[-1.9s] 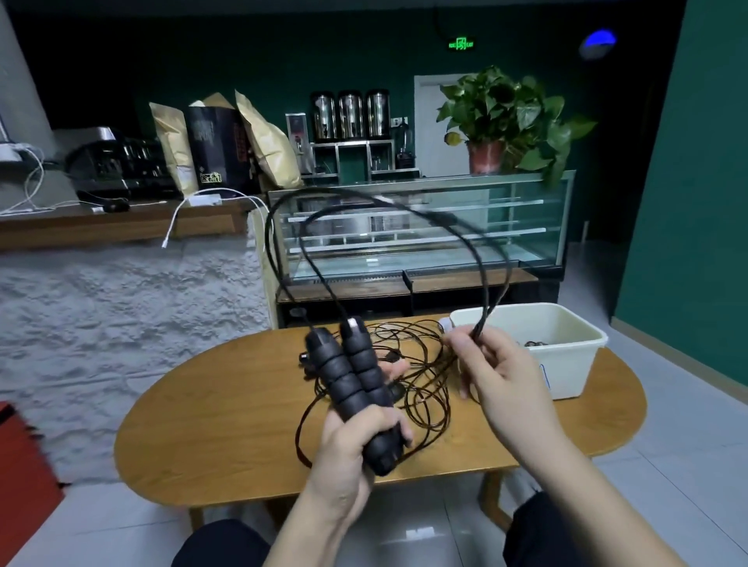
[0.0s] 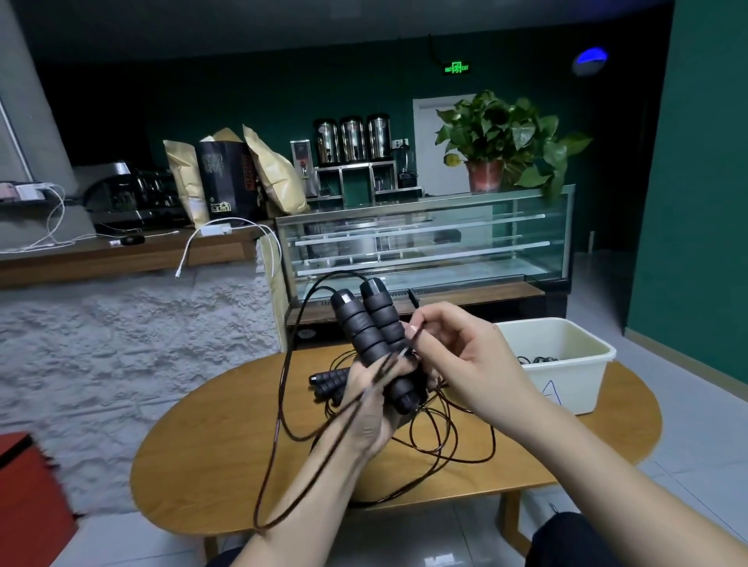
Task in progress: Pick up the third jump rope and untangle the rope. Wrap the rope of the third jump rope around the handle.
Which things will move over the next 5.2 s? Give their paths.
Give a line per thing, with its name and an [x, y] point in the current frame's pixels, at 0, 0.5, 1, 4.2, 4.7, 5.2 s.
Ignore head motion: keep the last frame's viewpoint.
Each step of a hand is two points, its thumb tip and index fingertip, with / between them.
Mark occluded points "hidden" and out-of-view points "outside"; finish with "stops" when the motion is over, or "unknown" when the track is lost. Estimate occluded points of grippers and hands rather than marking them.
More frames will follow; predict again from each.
black jump rope with foam handles: [379, 345] [385, 340] [376, 333] [514, 518] [452, 425] [443, 395]
right hand: [412, 333]/[409, 331] [453, 340]/[436, 303] [443, 362]/[442, 401] [562, 379]/[499, 400] [494, 417]/[495, 417] [477, 390]/[478, 394]

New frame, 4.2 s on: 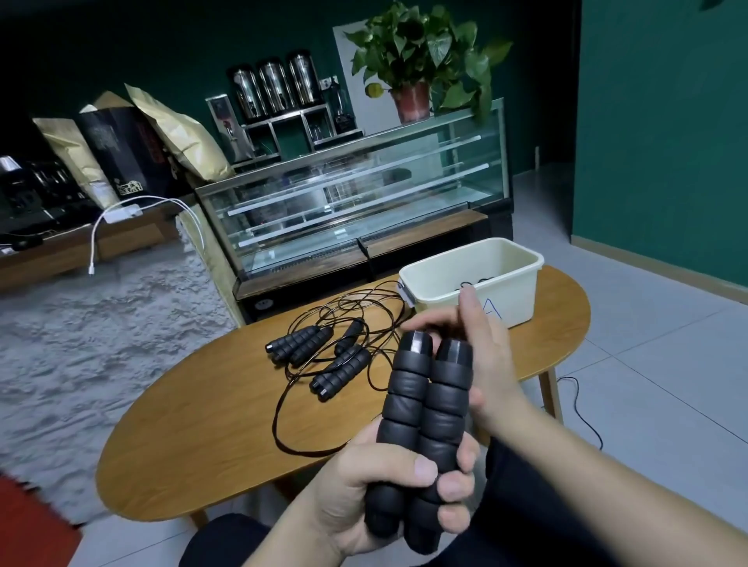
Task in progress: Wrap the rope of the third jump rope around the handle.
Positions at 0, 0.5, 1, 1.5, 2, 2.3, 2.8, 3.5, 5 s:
black jump rope with foam handles: [421, 435] [357, 365] [349, 337] [365, 350] [341, 277] [329, 269] [354, 331] [369, 333] [377, 320]
left hand: [452, 452]/[487, 398] [393, 385]/[406, 363] [340, 348]/[337, 317] [338, 365]/[369, 315] [339, 308]/[341, 264] [309, 293]/[335, 235] [336, 327]/[352, 291] [343, 325]/[352, 294] [351, 342]/[362, 310]
right hand: [458, 296]/[406, 330] [404, 347]/[402, 347] [368, 326]/[376, 329] [380, 300]/[372, 297] [370, 302]/[365, 336] [348, 357]/[339, 345] [369, 325]/[389, 322] [387, 318]/[392, 333] [392, 350]/[382, 396]

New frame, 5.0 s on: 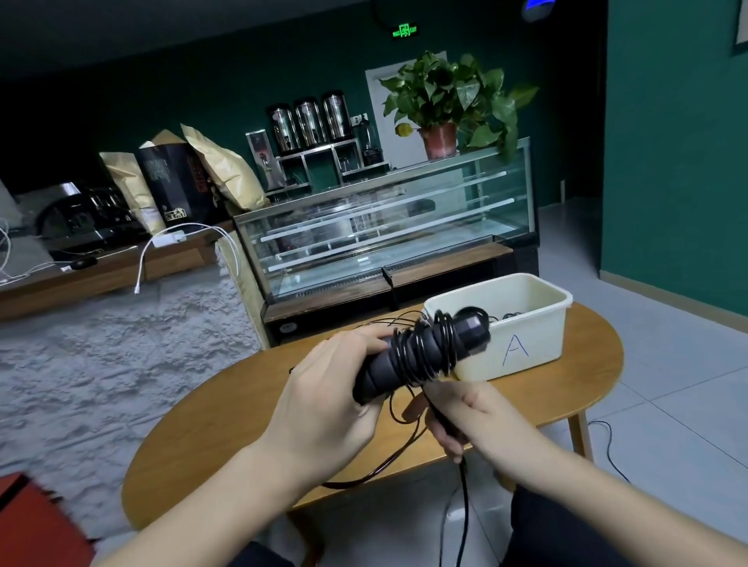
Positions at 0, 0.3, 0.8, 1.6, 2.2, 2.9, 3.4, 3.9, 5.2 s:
black jump rope with foam handles: [409, 355] [399, 345] [420, 387] [407, 334] [430, 371] [429, 364] [382, 371] [405, 393] [396, 332]
left hand: [384, 375]/[396, 345] [373, 376]/[373, 350] [393, 392]/[399, 373] [386, 370]/[381, 336] [392, 397]/[409, 358] [399, 382]/[388, 361] [362, 377]/[354, 362] [350, 374]/[363, 366] [390, 407]/[368, 372]
right hand: [422, 385]/[413, 432] [401, 434]/[393, 419] [419, 341]/[415, 340] [412, 396]/[420, 406] [430, 344]/[428, 342] [424, 402]/[442, 431] [387, 428]/[404, 421] [359, 345]/[355, 337] [381, 343]/[380, 353]

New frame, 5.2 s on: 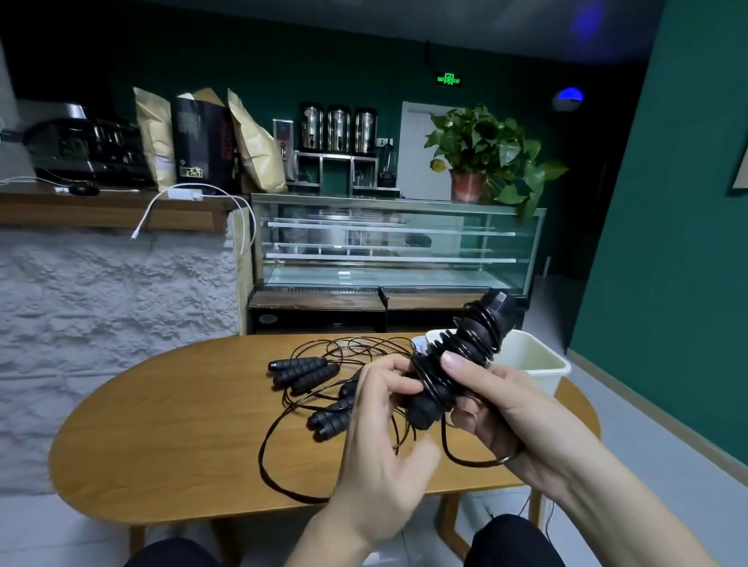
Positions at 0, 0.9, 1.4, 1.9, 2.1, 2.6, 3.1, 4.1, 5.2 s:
black jump rope with foam handles: [458, 357] [393, 359] [424, 363] [415, 364] [405, 360] [405, 360] [407, 361] [405, 368] [405, 368]
left hand: [430, 431]/[417, 389] [416, 392]/[410, 363] [465, 399]/[435, 370] [443, 393]/[420, 355] [437, 392]/[420, 362] [434, 391]/[416, 364] [436, 394]/[419, 368] [429, 391]/[416, 385] [422, 393]/[418, 387]
right hand: [442, 363]/[437, 373] [438, 495]/[417, 406] [444, 400]/[448, 359] [433, 355]/[436, 304] [436, 357]/[432, 320] [443, 358]/[431, 337] [443, 347]/[436, 325] [407, 363]/[419, 331] [429, 337]/[438, 332]

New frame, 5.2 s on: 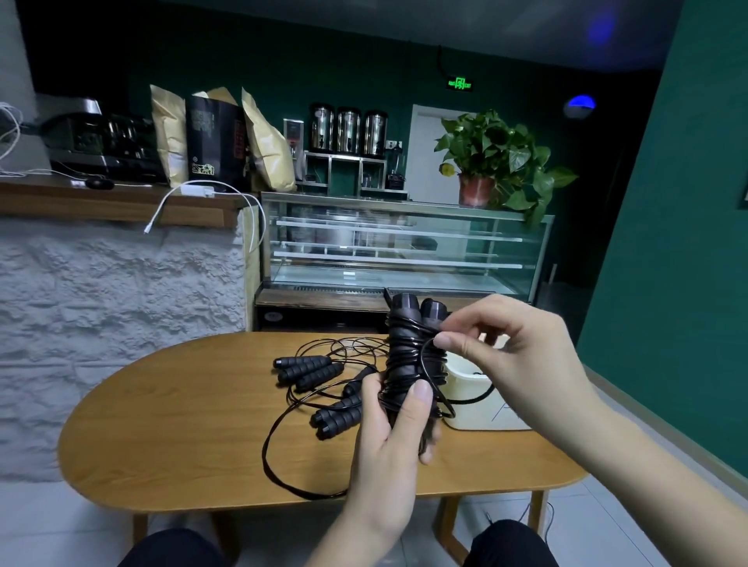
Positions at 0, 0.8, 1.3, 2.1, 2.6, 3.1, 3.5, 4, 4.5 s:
black jump rope with foam handles: [414, 367] [388, 361] [416, 371] [407, 368] stops
left hand: [431, 392]/[426, 386] [401, 381]/[374, 350] [432, 393]/[428, 380] [427, 391]/[421, 378] [428, 392]/[417, 382] [427, 394]/[423, 386] [430, 390]/[417, 388] [428, 392]/[418, 387] [423, 391]/[413, 386]
right hand: [438, 338]/[447, 333] [419, 439]/[416, 328] [436, 357]/[424, 330] [430, 344]/[428, 329] [422, 351]/[412, 335] [431, 358]/[408, 334] [409, 352]/[414, 347] [424, 332]/[422, 327] [431, 330]/[429, 328]

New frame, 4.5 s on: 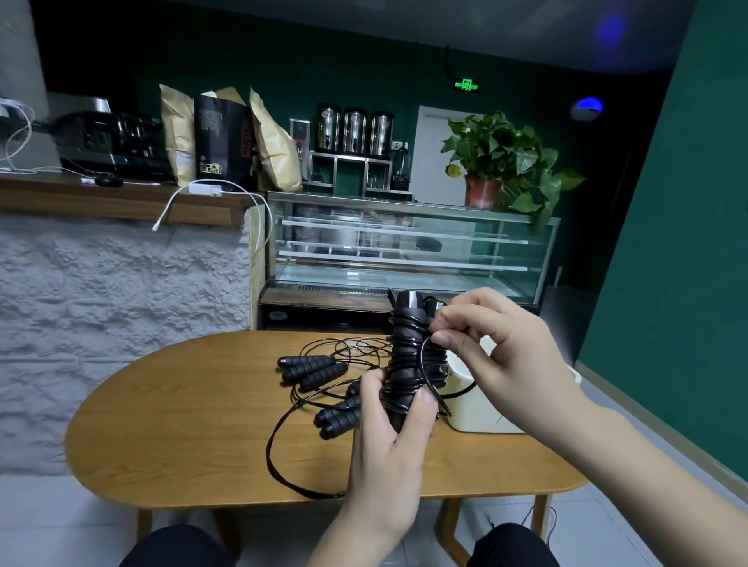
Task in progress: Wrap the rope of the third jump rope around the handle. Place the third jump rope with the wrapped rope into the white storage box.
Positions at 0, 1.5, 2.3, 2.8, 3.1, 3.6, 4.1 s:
black jump rope with foam handles: [416, 367] [444, 380] [436, 378] [448, 383] [437, 382] [430, 374] [429, 350]
left hand: [431, 393]/[420, 387] [458, 402]/[449, 401] [448, 401]/[441, 398] [457, 409]/[446, 402] [448, 406]/[439, 394] [429, 386]/[437, 386] [422, 346]/[430, 356]
right hand: [439, 332]/[437, 329] [464, 353]/[478, 345] [456, 338]/[459, 350] [466, 346]/[468, 349] [471, 342]/[468, 342] [462, 297]/[466, 300] [468, 306]/[459, 320]

